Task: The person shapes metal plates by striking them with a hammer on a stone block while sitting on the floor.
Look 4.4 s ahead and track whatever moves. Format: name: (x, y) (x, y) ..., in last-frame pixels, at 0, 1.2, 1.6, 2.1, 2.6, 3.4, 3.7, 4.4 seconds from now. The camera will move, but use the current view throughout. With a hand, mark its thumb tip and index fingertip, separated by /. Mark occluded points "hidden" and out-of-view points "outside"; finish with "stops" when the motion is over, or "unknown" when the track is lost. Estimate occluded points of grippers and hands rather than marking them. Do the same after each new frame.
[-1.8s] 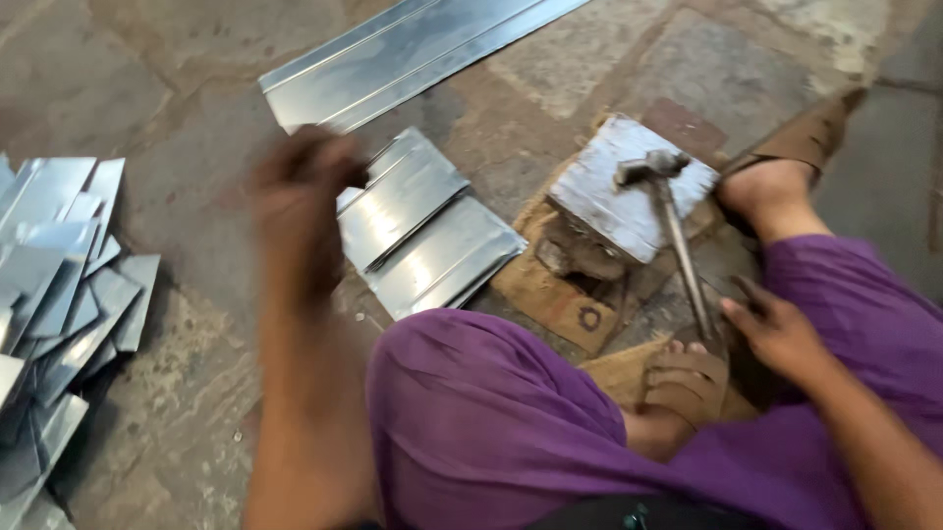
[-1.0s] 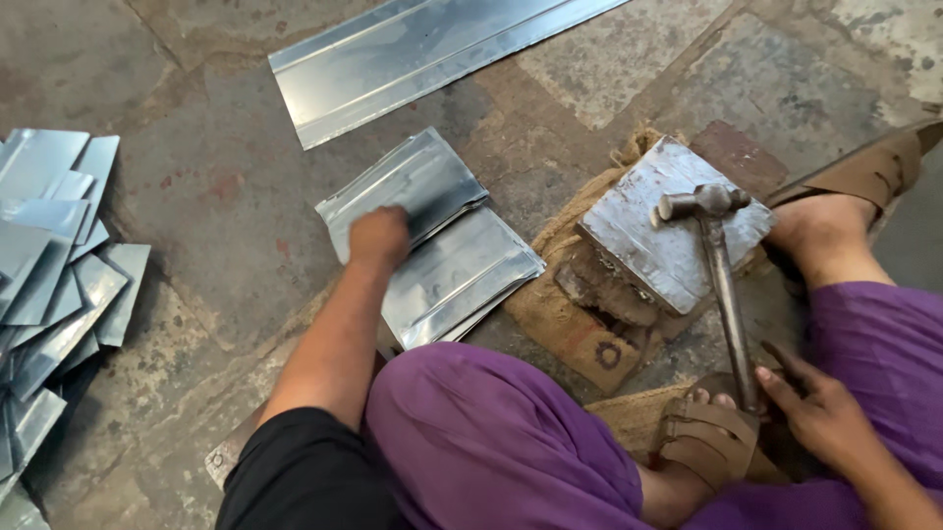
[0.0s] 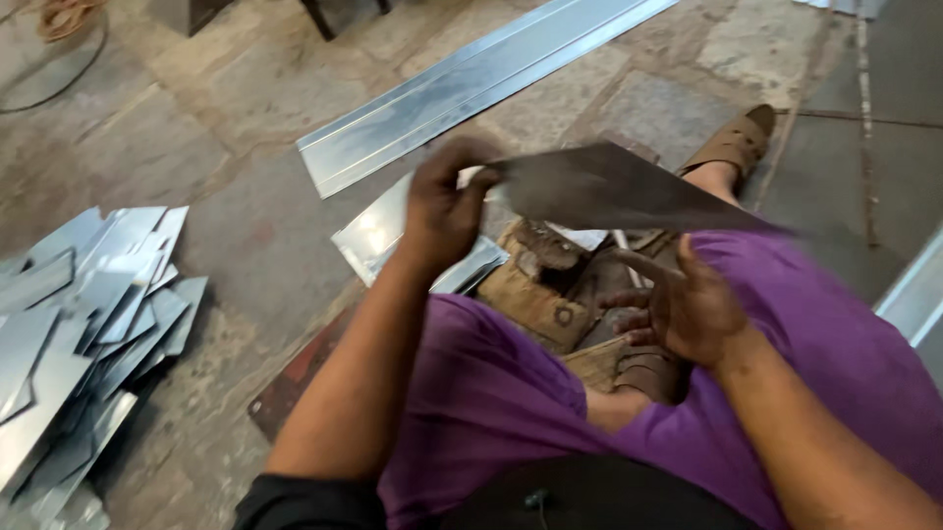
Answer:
ball-peen hammer: (626, 253) (626, 253) (636, 237) (869, 86) (639, 189) (703, 123) (885, 64) (910, 83)
small ridged metal plate: (611, 188) (510, 189) (504, 210) (518, 204) (523, 206) (522, 207) (527, 204) (529, 199)
left hand: (494, 170)/(494, 167) (460, 189)/(458, 199) (470, 203)/(456, 205) (495, 202)/(471, 170) (498, 202)/(479, 169) stops
right hand: (681, 240)/(612, 254) (655, 181)/(656, 182) (632, 236)/(638, 236) (761, 82)/(780, 73) (632, 201)/(642, 171) (689, 158)/(708, 158) (831, 42)/(827, 67) (850, 74)/(830, 92)

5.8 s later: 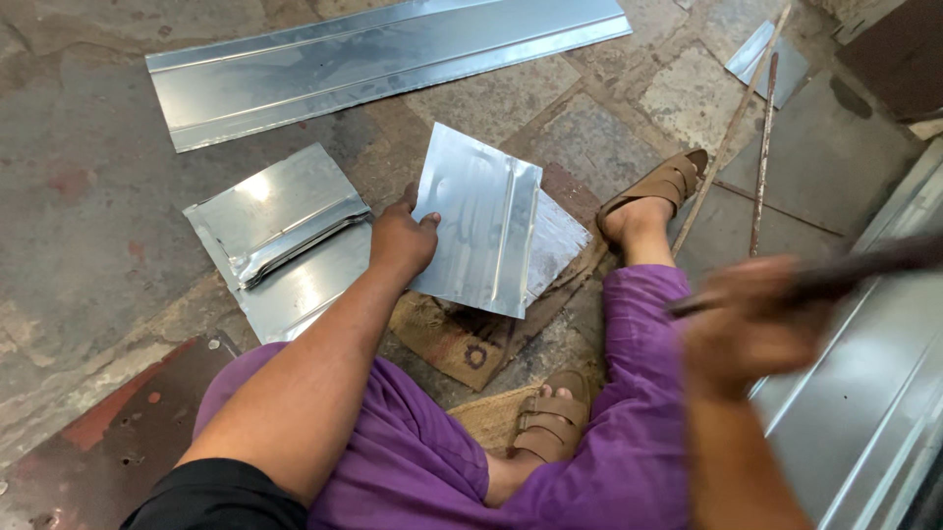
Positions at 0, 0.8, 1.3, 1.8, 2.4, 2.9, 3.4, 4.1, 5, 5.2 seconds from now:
ball-peen hammer: (832, 277) (570, 279) (867, 317) (849, 258) (717, 235) (564, 309) (633, 302) (583, 335) (606, 316) (714, 286)
small ridged metal plate: (473, 219) (461, 209) (464, 209) (463, 207) (459, 209) (454, 209) (457, 207) (457, 215) (456, 221) (444, 241)
left hand: (435, 215)/(413, 180) (421, 212)/(407, 184) (417, 206)/(404, 178) (412, 207)/(399, 180) (408, 209)/(401, 185) (402, 207)/(392, 187) (410, 207)/(400, 200) (421, 201)/(412, 200) (418, 225)/(389, 211) (413, 231)/(386, 206)
right hand: (697, 270)/(707, 261) (590, 295)/(600, 260) (854, 282)/(835, 273) (801, 273)/(795, 274) (685, 285)/(694, 281) (573, 335)/(586, 299) (610, 327)/(622, 308) (577, 340)/(571, 340) (595, 325)/(594, 321) (680, 308)/(684, 298)

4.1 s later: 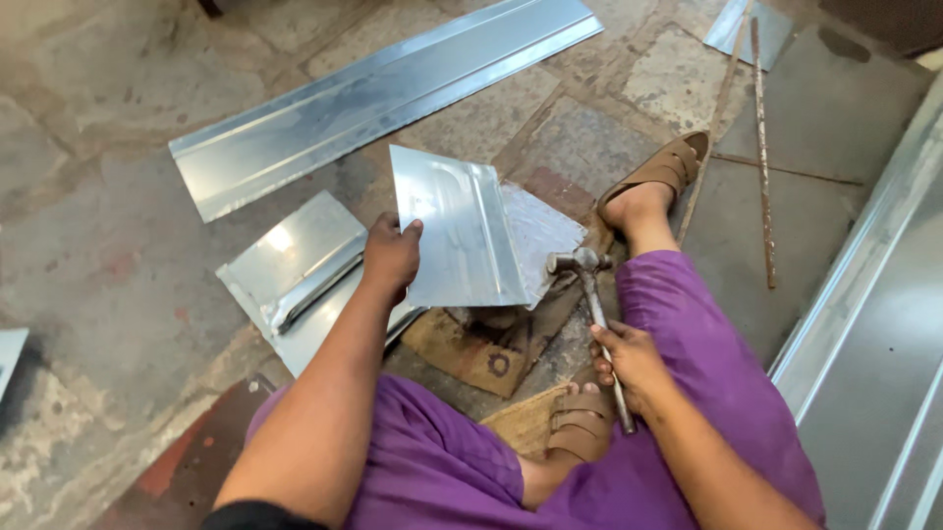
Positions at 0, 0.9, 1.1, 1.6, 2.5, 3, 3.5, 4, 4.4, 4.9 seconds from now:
ball-peen hammer: (600, 324) (618, 302) (702, 254) (738, 194) (586, 226) (564, 239) (691, 194) (783, 198) (579, 241) (592, 247)
small ridged metal plate: (455, 228) (462, 233) (454, 254) (465, 265) stops
left hand: (419, 221)/(413, 221) (426, 243)/(400, 235) (422, 249)/(396, 231) (444, 259)/(404, 225) (441, 260)/(403, 230) (442, 258)/(404, 229) (442, 257)/(403, 228) (441, 254)/(403, 226) stops
right hand: (594, 329)/(589, 330) (608, 312)/(607, 309) (671, 282)/(676, 271) (687, 215)/(687, 216) (575, 246)/(591, 207) (568, 242)/(578, 213) (641, 219)/(644, 205) (713, 207)/(720, 201) (571, 253)/(582, 222) (585, 253)/(590, 228)

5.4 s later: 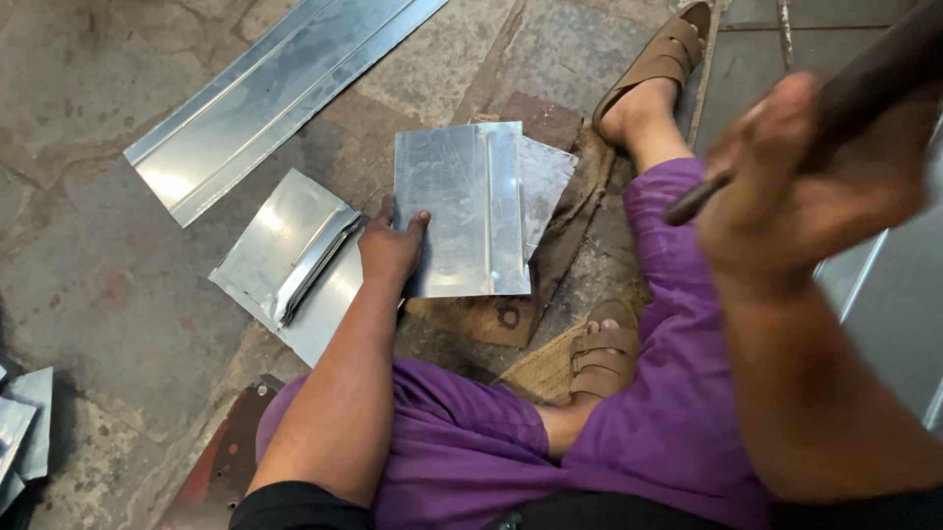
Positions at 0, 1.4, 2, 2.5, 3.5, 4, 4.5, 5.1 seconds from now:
ball-peen hammer: (847, 100) (658, 163) (810, 129) (813, 77) (559, 227) (783, 131) (799, 82) (648, 125)
small ridged metal plate: (461, 211) (463, 205) (462, 207) (460, 204) (455, 200) (457, 193) (451, 190) (451, 187)
right hand: (753, 127)/(755, 113) (625, 184)/(631, 150) (706, 151)/(708, 152) (733, 121)/(763, 79) (569, 239)/(570, 198) (678, 188)/(676, 196) (722, 142)/(757, 91) (639, 182)/(658, 139)

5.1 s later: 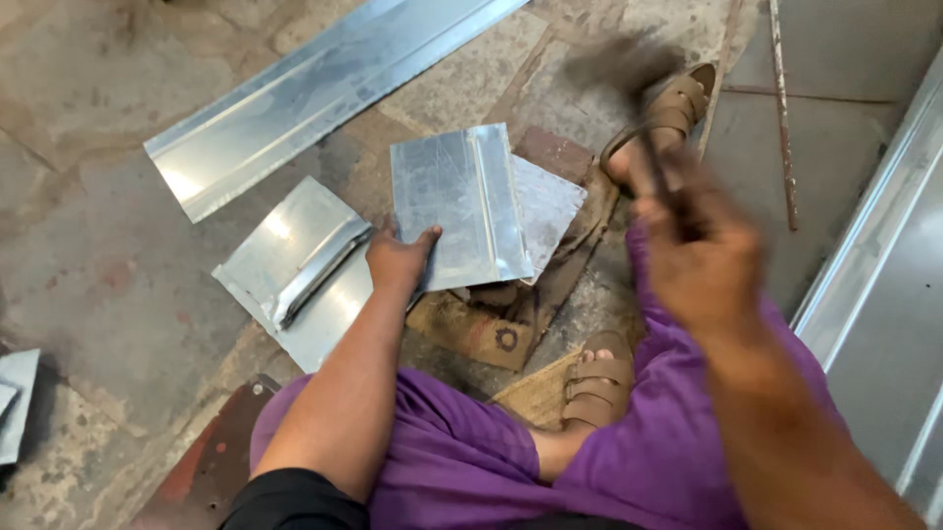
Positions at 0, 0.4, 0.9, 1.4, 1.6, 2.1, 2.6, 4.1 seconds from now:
ball-peen hammer: (654, 162) (561, 250) (769, 136) (756, 125) (740, 200) (804, 179) (602, 214) (749, 154)
right hand: (644, 211)/(662, 175) (572, 270)/(576, 238) (691, 189)/(683, 181) (721, 173)/(688, 193) (671, 232)/(659, 222) (806, 192)/(758, 202) (594, 227)/(593, 220) (711, 219)/(685, 205)

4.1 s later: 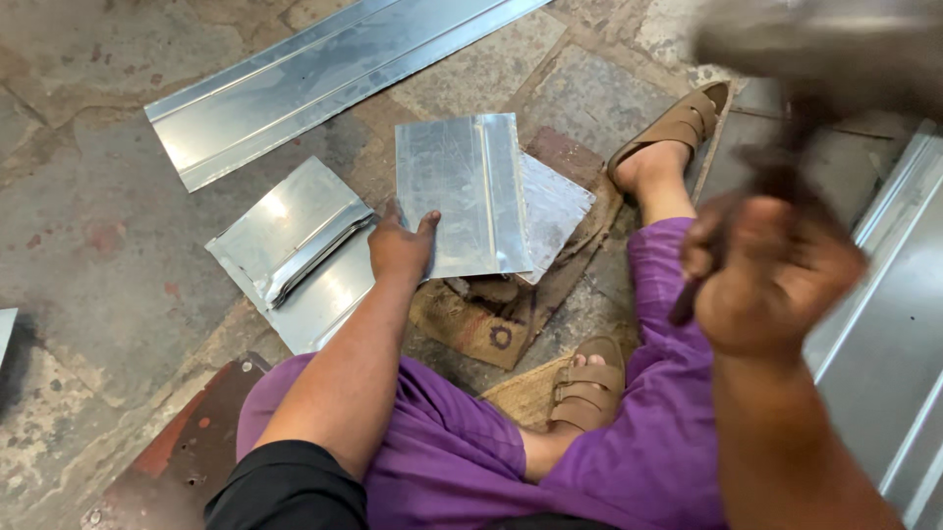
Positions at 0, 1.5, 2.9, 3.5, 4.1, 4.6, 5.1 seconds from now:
ball-peen hammer: (778, 169) (580, 281) (715, 136) (719, 141) (667, 168) (584, 225) (594, 225)
small ridged metal plate: (463, 196) (466, 193) (483, 240) (488, 239) (495, 241) (484, 242) (490, 235)
left hand: (437, 215)/(394, 201) (437, 216)/(392, 201) (447, 228)/(423, 202) (448, 226)/(423, 205) (449, 225)/(424, 205) (444, 227)/(417, 230) (450, 230)/(421, 236)
right hand: (735, 229)/(707, 215) (574, 299)/(580, 282) (686, 185)/(684, 145) (692, 188)/(686, 167) (656, 196)/(659, 178) (578, 238)/(583, 222) (596, 235)/(602, 207)

